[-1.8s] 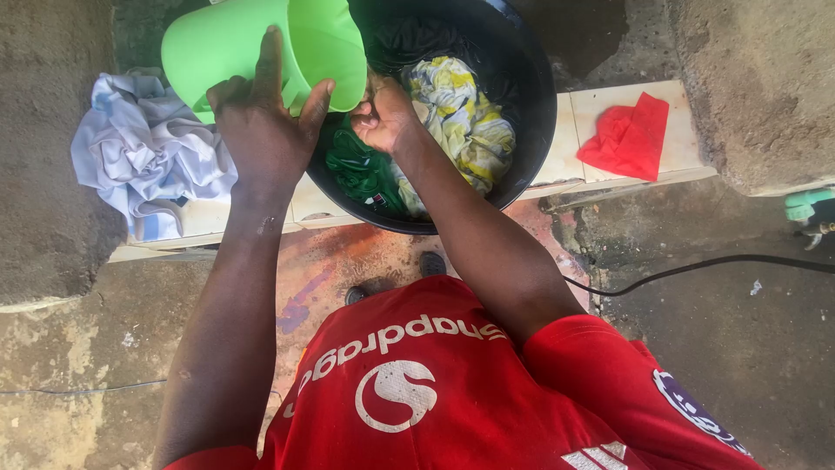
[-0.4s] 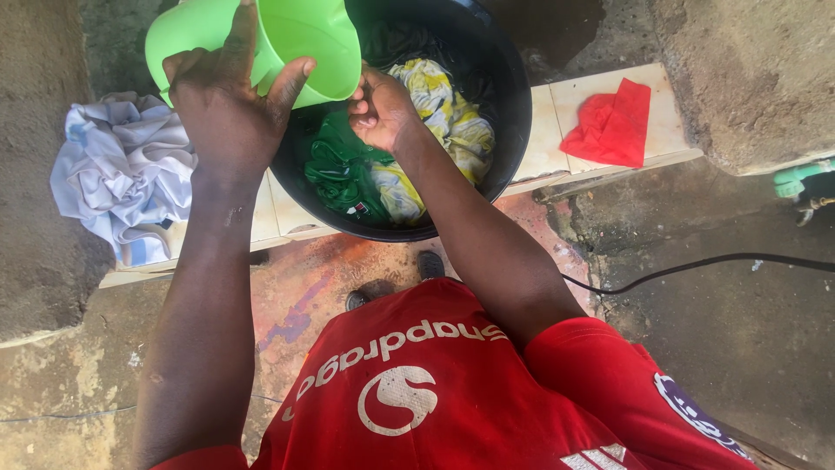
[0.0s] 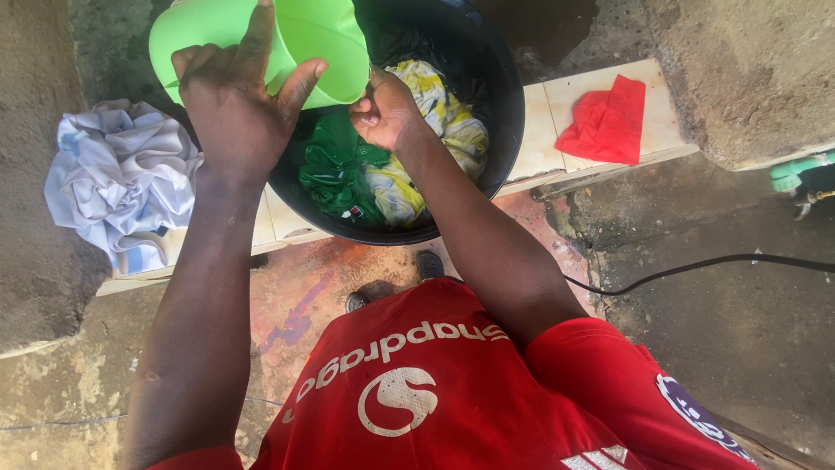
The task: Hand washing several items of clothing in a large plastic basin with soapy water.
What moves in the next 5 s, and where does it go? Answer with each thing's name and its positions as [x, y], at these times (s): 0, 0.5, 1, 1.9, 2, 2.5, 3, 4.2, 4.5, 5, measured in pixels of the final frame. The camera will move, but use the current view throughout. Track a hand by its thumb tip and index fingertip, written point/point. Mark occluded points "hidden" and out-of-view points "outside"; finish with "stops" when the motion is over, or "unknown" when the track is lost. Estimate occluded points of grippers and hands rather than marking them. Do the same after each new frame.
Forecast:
green plastic jug: [265, 52] [286, 44] [323, 42] [361, 59] [359, 58] [349, 66] [343, 79] [336, 91] [339, 108] [341, 120]
left hand: [314, 89]/[264, 7] [339, 73]/outside [362, 77]/outside [395, 95]/[366, 21] [398, 96]/[365, 25] [391, 108]/[357, 32] [387, 106]/[355, 38] [356, 88]/[328, 18] [360, 98]/[328, 35] [373, 103]/[340, 40]
right hand: [361, 63]/[353, 70] [377, 60]/[370, 67] [400, 59]/[393, 64] [415, 74]/[405, 80] [413, 78]/[403, 81] [404, 86]/[383, 90] [401, 94]/[391, 93] [414, 78]/[410, 92] [411, 80]/[411, 96] [416, 92]/[392, 94]

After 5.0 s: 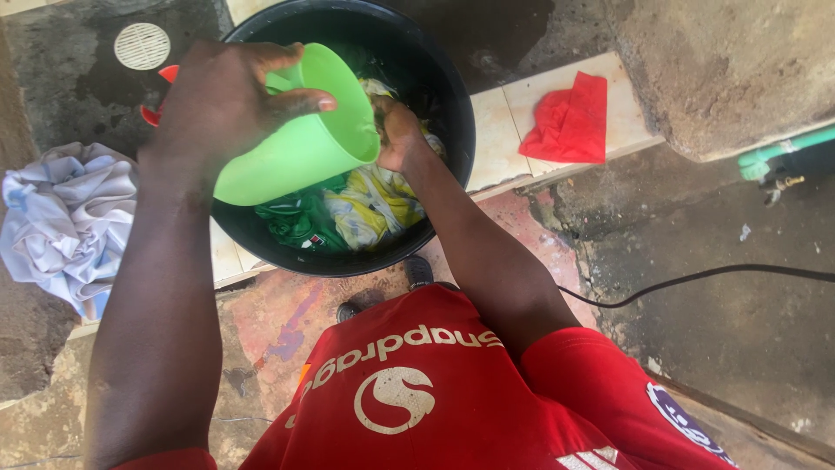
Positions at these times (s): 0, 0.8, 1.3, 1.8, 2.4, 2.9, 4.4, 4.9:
green plastic jug: [300, 128] [291, 148] [287, 140] [334, 85] [492, 44] [627, 55] [582, 77] [565, 82]
green jersey: [300, 218] [300, 218] [300, 218] [300, 218] [300, 218] [300, 218] [300, 218] [315, 159]
left hand: [330, 109]/[291, 50] [332, 130]/[302, 74] [324, 118]/[289, 58] [343, 45]/outside outside [656, 16]/outside [451, 116]/[441, 111] [328, 149]/[291, 120]
right hand: [377, 97]/[354, 101] [377, 113]/[356, 114] [367, 99]/[357, 106] [429, 69]/[351, 92] [496, 83]/[416, 106] [594, 106]/[518, 108] [562, 111]/[568, 113] [330, 142]/[337, 118]

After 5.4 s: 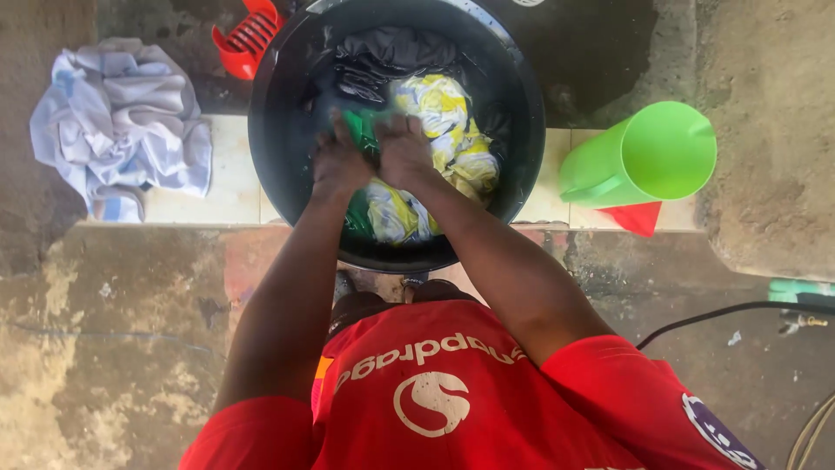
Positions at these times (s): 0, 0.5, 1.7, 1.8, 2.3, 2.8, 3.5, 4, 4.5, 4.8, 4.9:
green jersey: [360, 150] [346, 130] [464, 156] [456, 158] [441, 156] [474, 181] [449, 153] [365, 119] [341, 96] [325, 94] [326, 97]
left hand: [373, 153]/[328, 114] [328, 91]/[334, 82] [493, 160]/[487, 117] [481, 161]/[473, 110] [472, 178]/[468, 120] [462, 123]/[452, 115] [379, 125]/[344, 100] [387, 151]/[361, 139] [336, 96]/[382, 144] [325, 89]/[363, 92] [320, 93]/[344, 89]
right hand: [370, 161]/[377, 123] [391, 114]/[400, 112] [543, 128]/[520, 134] [516, 150]/[504, 151] [498, 176]/[525, 158] [559, 130]/[538, 130] [369, 155]/[386, 100] [372, 160]/[363, 113] [362, 95]/[361, 77] [306, 142]/[306, 106] [309, 143]/[314, 117]

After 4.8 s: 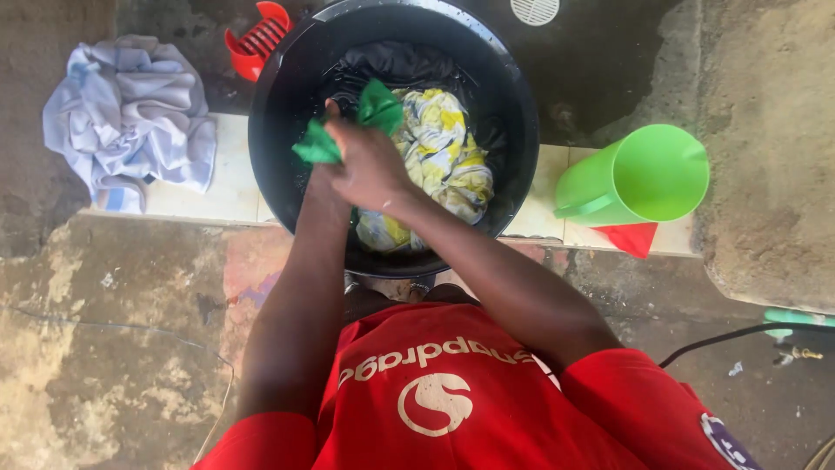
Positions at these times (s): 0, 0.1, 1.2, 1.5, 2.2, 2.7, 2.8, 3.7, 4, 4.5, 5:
green jersey: [350, 127] [347, 127] [383, 120] [380, 147] [404, 149] [412, 149] [406, 154] [391, 169] [392, 154] [415, 160] [389, 158]
left hand: [340, 104]/[377, 108] [335, 107]/[358, 104] [373, 78]/[389, 80] [370, 135]/[340, 136] [361, 144]/[353, 139] [366, 138]/[339, 116] [366, 142]/[334, 116] [379, 113]/[386, 117] [392, 127]/[401, 116] [322, 95]/[374, 115] [389, 105]/[384, 103]
right hand: [320, 158]/[322, 122] [323, 159]/[329, 133] [414, 109]/[410, 106] [364, 154]/[382, 107] [379, 194]/[369, 164] [383, 200]/[383, 186] [385, 204]/[378, 185] [377, 106]/[395, 118] [389, 98]/[387, 81] [333, 150]/[361, 158] [371, 85]/[381, 77]

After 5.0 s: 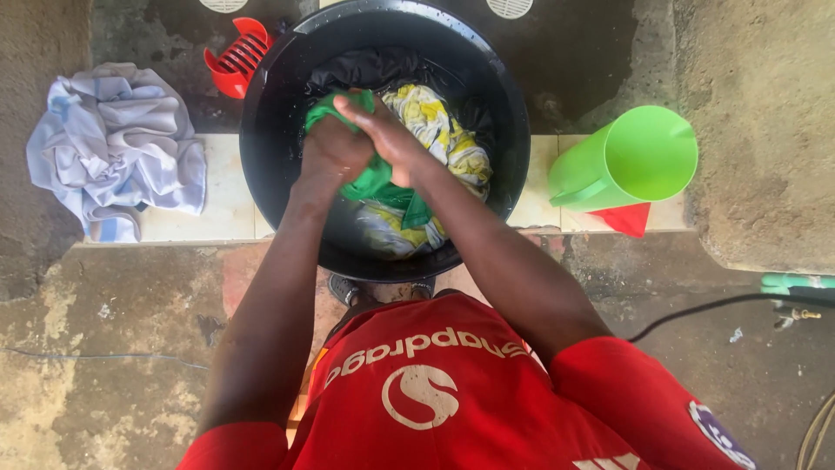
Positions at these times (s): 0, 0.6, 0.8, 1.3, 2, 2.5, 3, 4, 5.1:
green jersey: [369, 163] [379, 177] [374, 180] [390, 183] [427, 183] [441, 179] [388, 145] [423, 170] [443, 161]
large black plastic basin: [385, 140] [385, 140] [385, 140] [385, 140] [401, 142] [423, 139] [468, 135] stops
left hand: [364, 111]/[360, 110] [342, 115]/[344, 136] [355, 133]/[349, 135] [384, 139]/[358, 140] [422, 140]/[403, 132] [441, 132]/[425, 125] [344, 106]/[348, 101] [393, 129]/[364, 132] [438, 118]/[444, 138]
right hand: [343, 92]/[355, 84] [359, 145]/[355, 148] [364, 153]/[363, 149] [388, 152]/[393, 154] [430, 146]/[436, 147] [453, 139]/[457, 140] [376, 159]/[401, 123] [418, 152]/[410, 148] [452, 131]/[453, 105]

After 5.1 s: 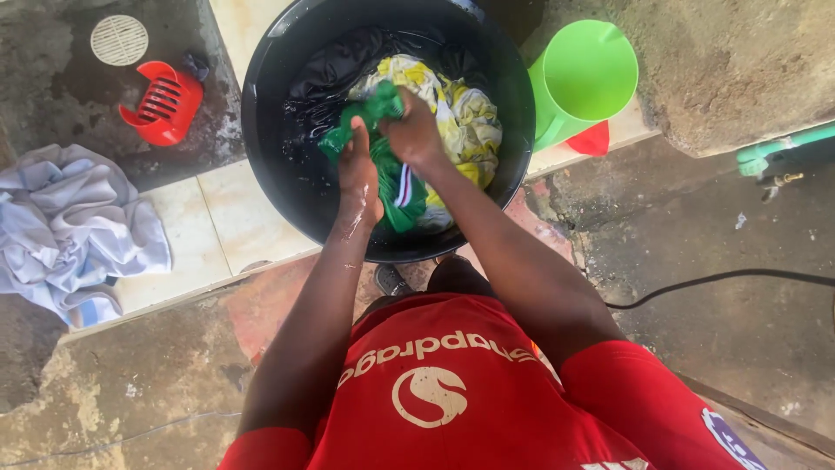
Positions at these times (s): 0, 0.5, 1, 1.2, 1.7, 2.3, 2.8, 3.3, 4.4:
green jersey: [385, 157] [380, 160] [320, 152] [348, 165] [379, 169] [380, 164] [327, 156] [354, 177] [339, 167]
left hand: [364, 117]/[380, 133] [359, 105]/[374, 108] [354, 136]/[298, 92] [370, 156]/[324, 121] [365, 129]/[375, 111] [357, 104]/[378, 109] [378, 140]/[370, 138] [366, 159]/[365, 153] [366, 138]/[378, 140]
right hand: [382, 124]/[375, 98] [365, 97]/[388, 105] [353, 189]/[353, 150] [385, 151]/[389, 150] [376, 119]/[372, 102] [392, 78]/[401, 86] [380, 221]/[365, 183] [395, 176]/[396, 159] [359, 130]/[373, 139]

